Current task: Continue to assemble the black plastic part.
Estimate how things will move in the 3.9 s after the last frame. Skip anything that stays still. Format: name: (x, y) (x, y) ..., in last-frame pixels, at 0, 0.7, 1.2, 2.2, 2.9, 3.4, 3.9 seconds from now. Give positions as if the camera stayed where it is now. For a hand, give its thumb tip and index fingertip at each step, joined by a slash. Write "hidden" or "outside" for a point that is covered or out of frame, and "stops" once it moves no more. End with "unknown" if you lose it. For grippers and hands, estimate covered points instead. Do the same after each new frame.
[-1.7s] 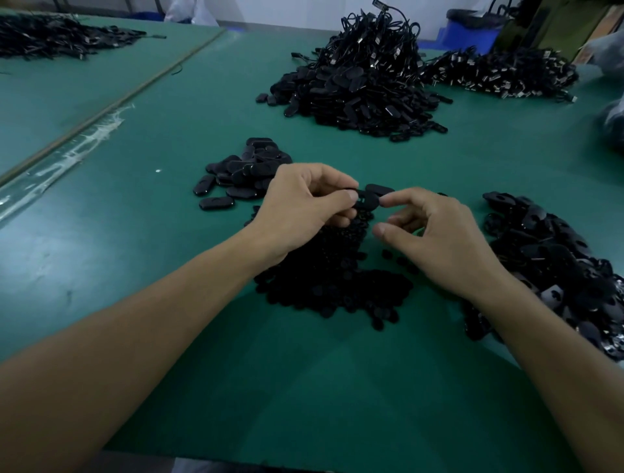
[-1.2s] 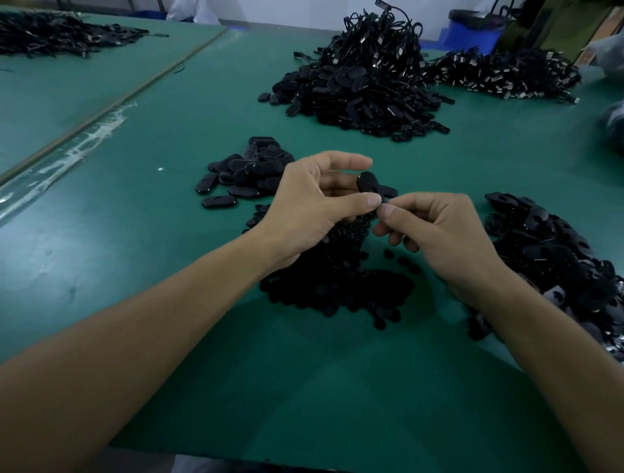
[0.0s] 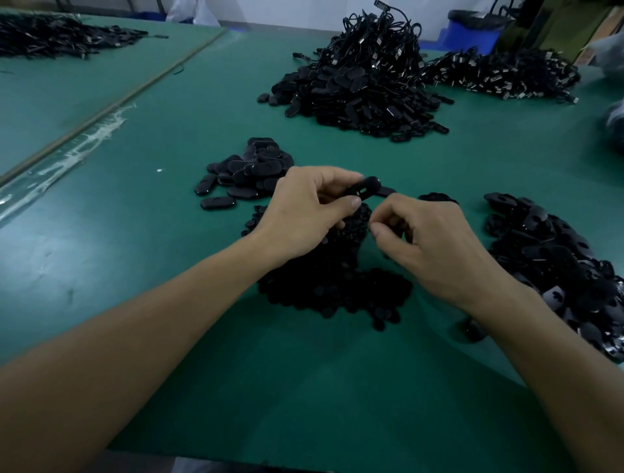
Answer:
black oval plastic shell: (362, 189) (372, 202) (374, 206) (366, 207) (370, 216) (370, 215) (282, 164)
left hand: (355, 201)/(361, 178) (373, 213)/(377, 195) (373, 219)/(382, 199) (366, 212)/(374, 201) (373, 223)/(374, 209) (370, 222)/(374, 212) (279, 165)/(285, 151)
right hand: (375, 223)/(370, 228) (385, 200)/(382, 193) (383, 209)/(382, 202) (385, 211)/(384, 204) (380, 220)/(383, 216) (379, 221)/(379, 215) (429, 224)/(430, 203)

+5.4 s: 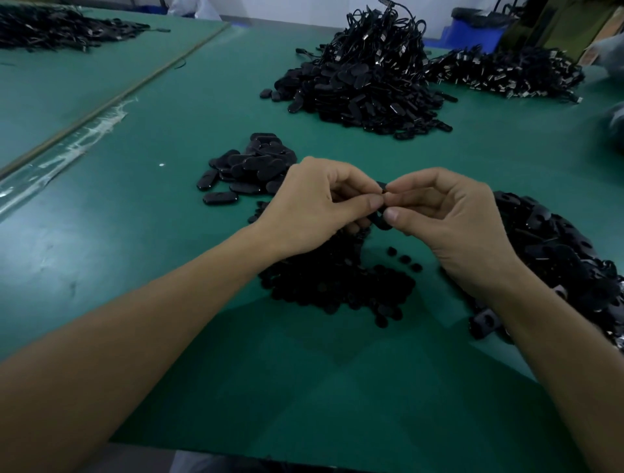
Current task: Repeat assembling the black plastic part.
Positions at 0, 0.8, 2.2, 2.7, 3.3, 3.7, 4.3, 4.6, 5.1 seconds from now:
black oval plastic shell: (380, 207) (354, 183) (362, 192) (366, 193) (371, 197) (377, 200) (379, 197) (377, 205) (381, 202)
left hand: (375, 202)/(377, 197) (342, 185)/(346, 179) (350, 192)/(354, 185) (356, 193)/(362, 186) (359, 198)/(365, 192) (368, 201)/(373, 193) (372, 204)/(381, 192) (371, 208)/(381, 198) (366, 199)/(379, 192)
right hand: (383, 216)/(391, 192) (367, 254)/(374, 255) (377, 215)/(378, 226) (391, 199)/(381, 198) (389, 200)/(385, 194) (384, 208)/(387, 199) (387, 205)/(387, 201) (385, 212)/(402, 202) (390, 209)/(411, 202)

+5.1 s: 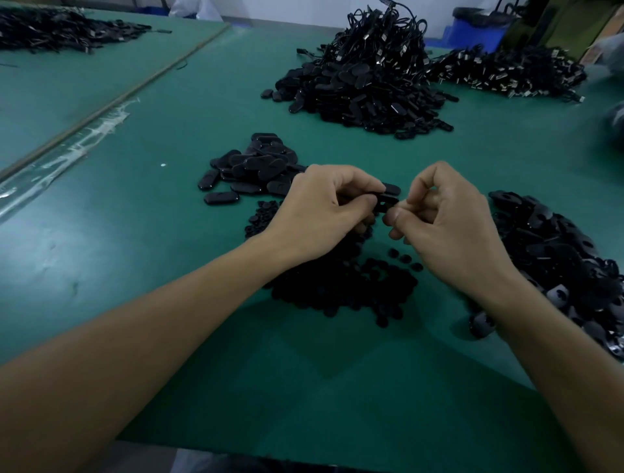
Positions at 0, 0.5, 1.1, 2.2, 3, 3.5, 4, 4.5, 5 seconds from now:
black oval plastic shell: (382, 202) (385, 201) (383, 198) (387, 207) (367, 205) (360, 202) (374, 202) (380, 206) (379, 209)
left hand: (367, 198)/(381, 192) (371, 202)/(386, 195) (364, 195)/(378, 189) (378, 206)/(389, 200) (371, 212)/(382, 197) (365, 203)/(373, 195) (374, 201)/(381, 193) (375, 212)/(376, 201) (381, 216)/(383, 211)
right hand: (391, 209)/(412, 202) (392, 210)/(413, 206) (399, 206)/(421, 204) (398, 214)/(414, 213) (400, 214)/(396, 214) (397, 233)/(390, 211) (390, 199)/(395, 185) (383, 212)/(388, 204) (385, 215)/(390, 209)

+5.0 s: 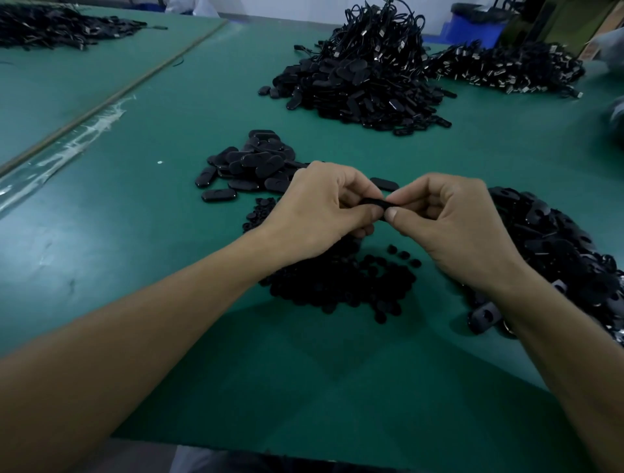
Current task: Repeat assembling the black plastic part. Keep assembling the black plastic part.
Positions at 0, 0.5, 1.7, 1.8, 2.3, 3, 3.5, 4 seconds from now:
black oval plastic shell: (377, 205) (296, 149) hidden hidden hidden hidden hidden hidden
black oval plastic shell: hidden (409, 212) (381, 198) (380, 201) (379, 196) (359, 173) (362, 186) (360, 186)
left hand: (379, 212)/(381, 207) (289, 152)/(292, 135) (364, 184)/(365, 185) (370, 189)/(371, 188) (368, 188)/(372, 179) (352, 186)/(359, 186) (359, 191)/(360, 180) (349, 188)/(357, 180)
right hand: (383, 211)/(388, 204) (421, 208)/(408, 173) (387, 208)/(379, 189) (382, 208)/(384, 191) (379, 202)/(382, 196) (368, 257)/(368, 253) (361, 259)/(355, 255) (364, 232)/(351, 231)

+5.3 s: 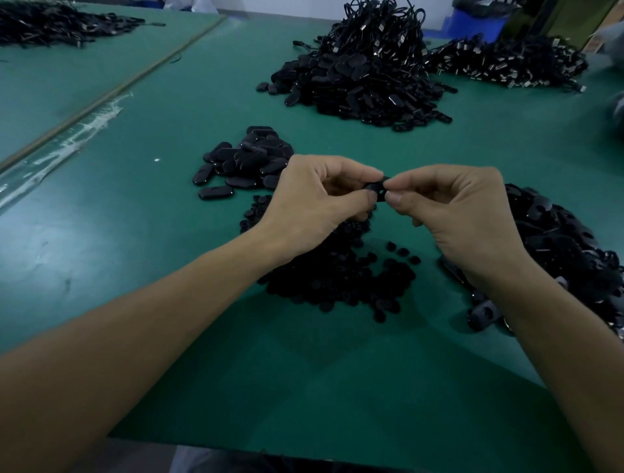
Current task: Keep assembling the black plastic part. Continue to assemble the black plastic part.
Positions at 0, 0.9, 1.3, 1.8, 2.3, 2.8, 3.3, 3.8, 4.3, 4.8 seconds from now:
black oval plastic shell: (373, 191) (377, 198) (377, 203) (375, 200) (363, 197) (372, 202) (372, 207) (308, 158) (273, 156) hidden
black oval plastic shell: (433, 188) (433, 188) (433, 188) (433, 188) (433, 188) (433, 188) (433, 188) (433, 188) (431, 198) (394, 193)
left hand: (371, 197)/(378, 178) (368, 202)/(382, 189) (372, 211)/(384, 192) (375, 206)/(385, 183) (367, 203)/(376, 187) (373, 211)/(370, 183) (372, 215)/(374, 180) (311, 158)/(305, 147) (270, 156)/(269, 146) (340, 174)/(342, 167)
right hand: (383, 194)/(384, 186) (384, 202)/(410, 192) (387, 206)/(415, 194) (392, 201)/(405, 206) (380, 199)/(386, 192) (378, 207)/(383, 200) (379, 209)/(384, 207) (433, 200)/(429, 168) (417, 198)/(411, 198) (406, 190)/(406, 166)

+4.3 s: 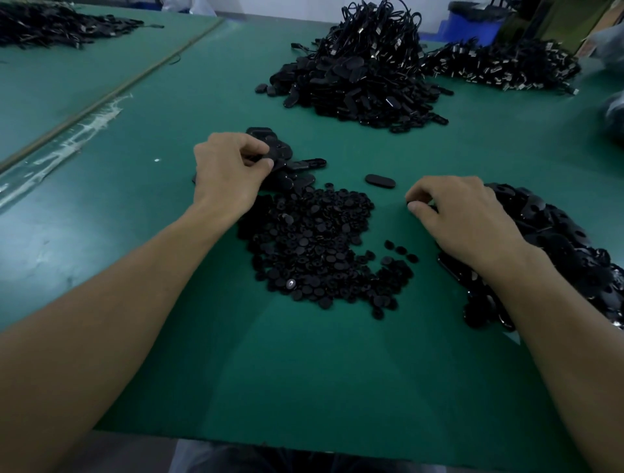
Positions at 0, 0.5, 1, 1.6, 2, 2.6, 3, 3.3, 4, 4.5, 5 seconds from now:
black oval plastic shell: (427, 197) (391, 191) (373, 186) (350, 177) (350, 180) (363, 193) (368, 191) (368, 190) (376, 188) (364, 199) (350, 194)
left hand: (269, 157)/(268, 146) (338, 173)/(340, 167) (360, 186)/(364, 182) (339, 176)/(343, 168) (340, 178)/(343, 166) (356, 195)/(360, 186) (359, 195)/(362, 186) (361, 196)/(364, 187) (369, 196)/(373, 187) (363, 207)/(374, 191) (357, 198)/(363, 184)
right hand: (413, 198)/(408, 198) (402, 189)/(402, 166) (384, 189)/(390, 182) (364, 253)/(368, 254) (359, 240)/(359, 243) (368, 198)/(373, 191) (375, 193)/(375, 184) (375, 188)/(373, 183) (378, 193)/(392, 191) (375, 204)/(393, 203) (369, 202)/(371, 194)

